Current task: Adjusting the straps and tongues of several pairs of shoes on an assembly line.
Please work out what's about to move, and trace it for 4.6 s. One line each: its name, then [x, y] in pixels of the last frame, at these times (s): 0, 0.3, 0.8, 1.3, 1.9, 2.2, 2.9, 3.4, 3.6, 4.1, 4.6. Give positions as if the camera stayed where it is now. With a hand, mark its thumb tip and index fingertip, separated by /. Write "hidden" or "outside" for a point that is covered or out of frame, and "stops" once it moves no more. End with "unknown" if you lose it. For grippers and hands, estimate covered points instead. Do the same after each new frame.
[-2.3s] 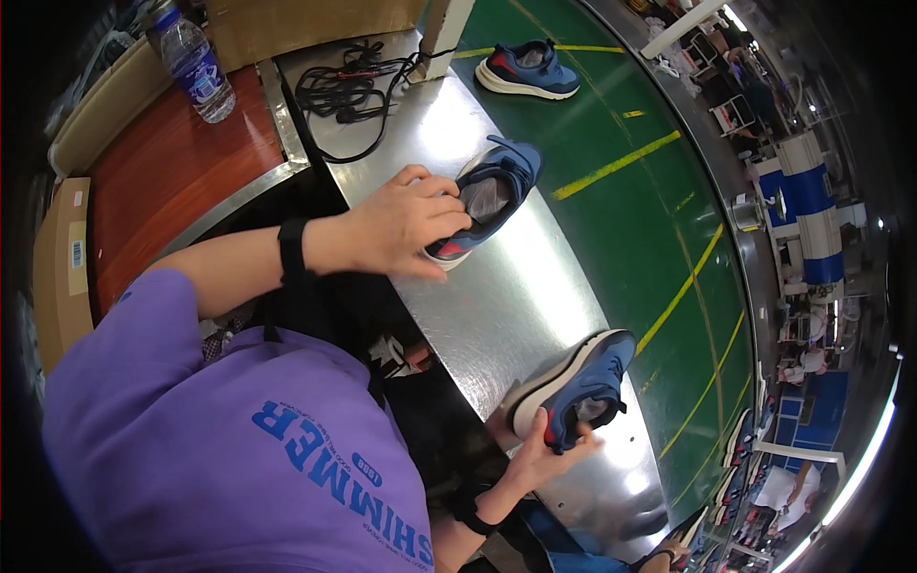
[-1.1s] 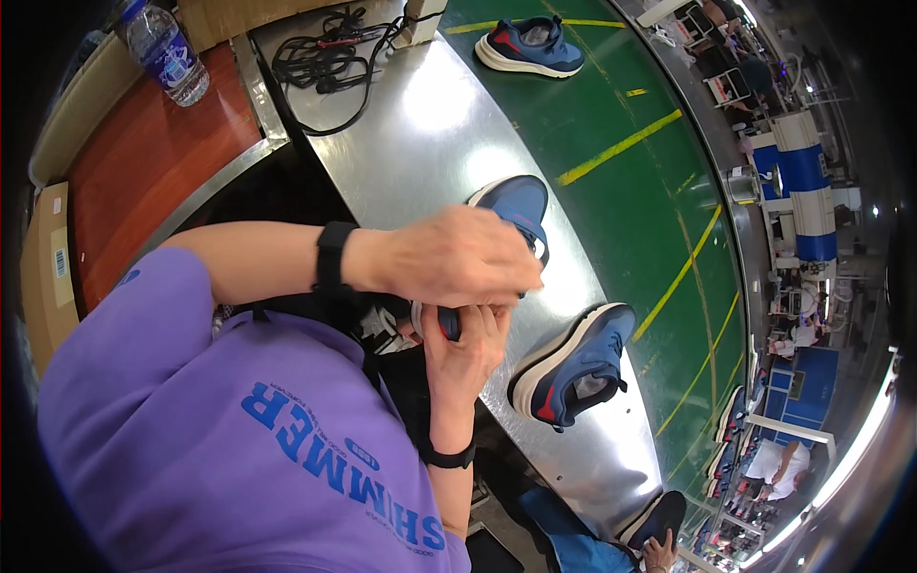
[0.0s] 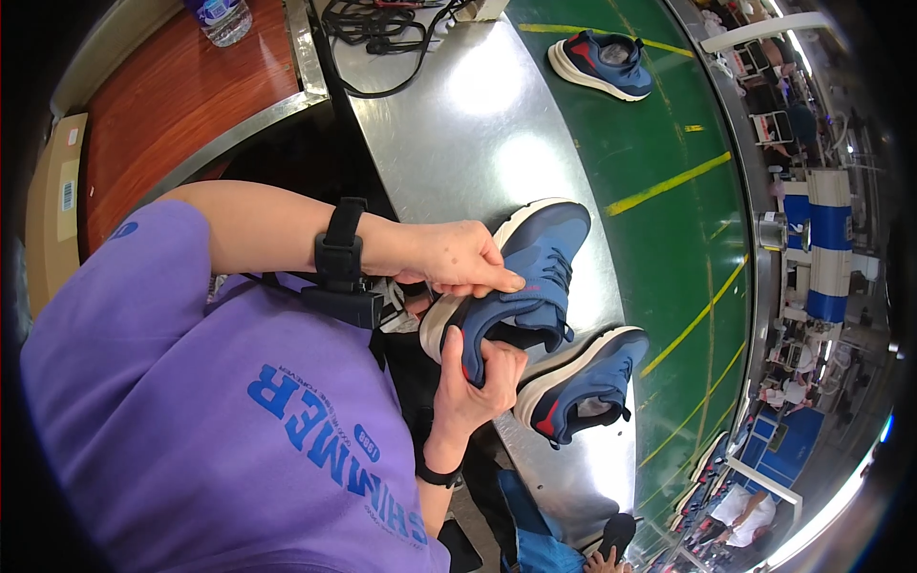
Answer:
blue sneaker with strap: [516, 286] [525, 270] [598, 411] stops
blue sneaker with strap: [602, 66] [602, 66] [602, 66] [614, 78] [522, 231] [515, 248] [525, 256] [527, 266] [520, 263] [502, 255] [496, 258]
left hand: [519, 286]/[476, 299] [493, 248]/[455, 261] [529, 181]/[544, 163] [562, 65]/[585, 63] [428, 328]/[442, 302] [492, 268]/[515, 264] [469, 244]/[501, 260] [473, 238]/[522, 246] [481, 243]/[541, 230] [478, 253]/[530, 243] [497, 269]/[542, 250]
right hand: [454, 331]/[472, 343] [461, 301]/[480, 315] [570, 420]/[577, 433] [508, 335]/[538, 334] [516, 339]/[513, 332] [551, 306]/[501, 309] [534, 287]/[513, 307] [508, 286]/[487, 293] [403, 305]/[493, 286] [400, 295]/[444, 288] [408, 301]/[448, 308]

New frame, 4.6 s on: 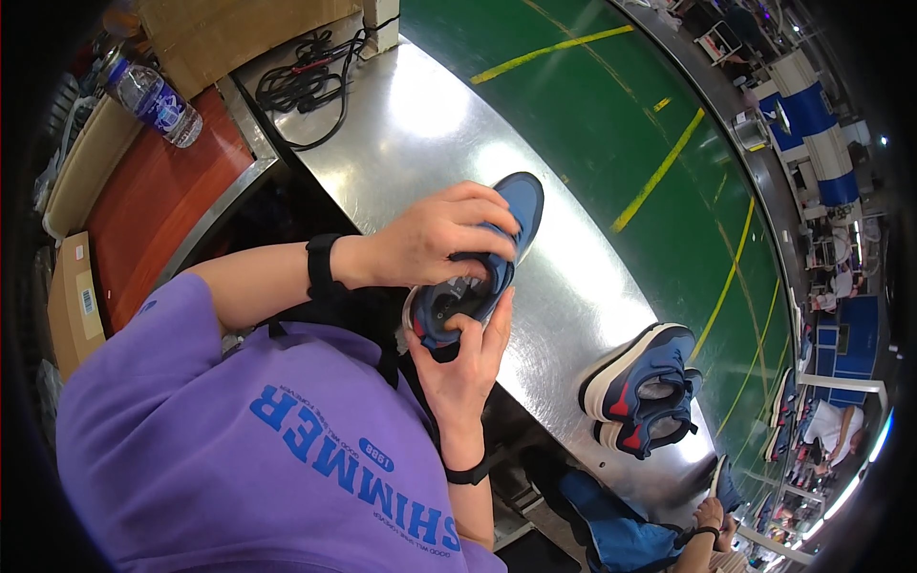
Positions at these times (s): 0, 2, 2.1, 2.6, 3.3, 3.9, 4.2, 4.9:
blue sneaker with strap: [479, 264] [625, 365] stops
left hand: [481, 273]/[513, 239] [443, 256]/[459, 237] [441, 257]/[456, 239] [441, 251]/[459, 232] [571, 210]/[579, 198] [566, 227]/[574, 219] [567, 226]/[575, 217] [564, 221]/[570, 212]
right hand: [415, 332]/[451, 326] [539, 241]/[561, 229] [532, 209]/[547, 195] [581, 207]/[578, 193] [581, 211]/[593, 203] [565, 220]/[572, 207] [566, 218]/[570, 206] [560, 214]/[567, 202]

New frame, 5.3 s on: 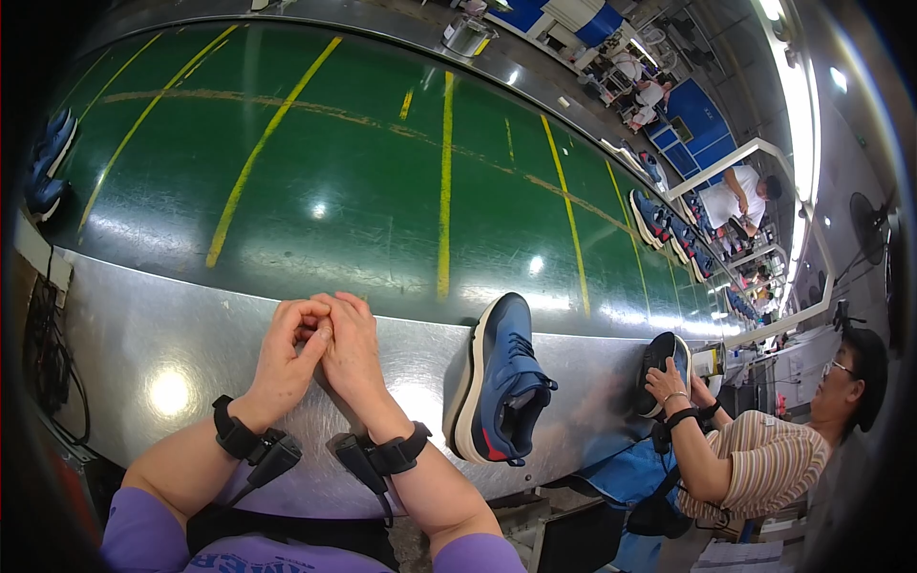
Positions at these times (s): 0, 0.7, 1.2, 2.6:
left hand: [325, 331]/[327, 313] [317, 329]/[316, 314] [333, 471]/[425, 408] [148, 491]/[280, 358]

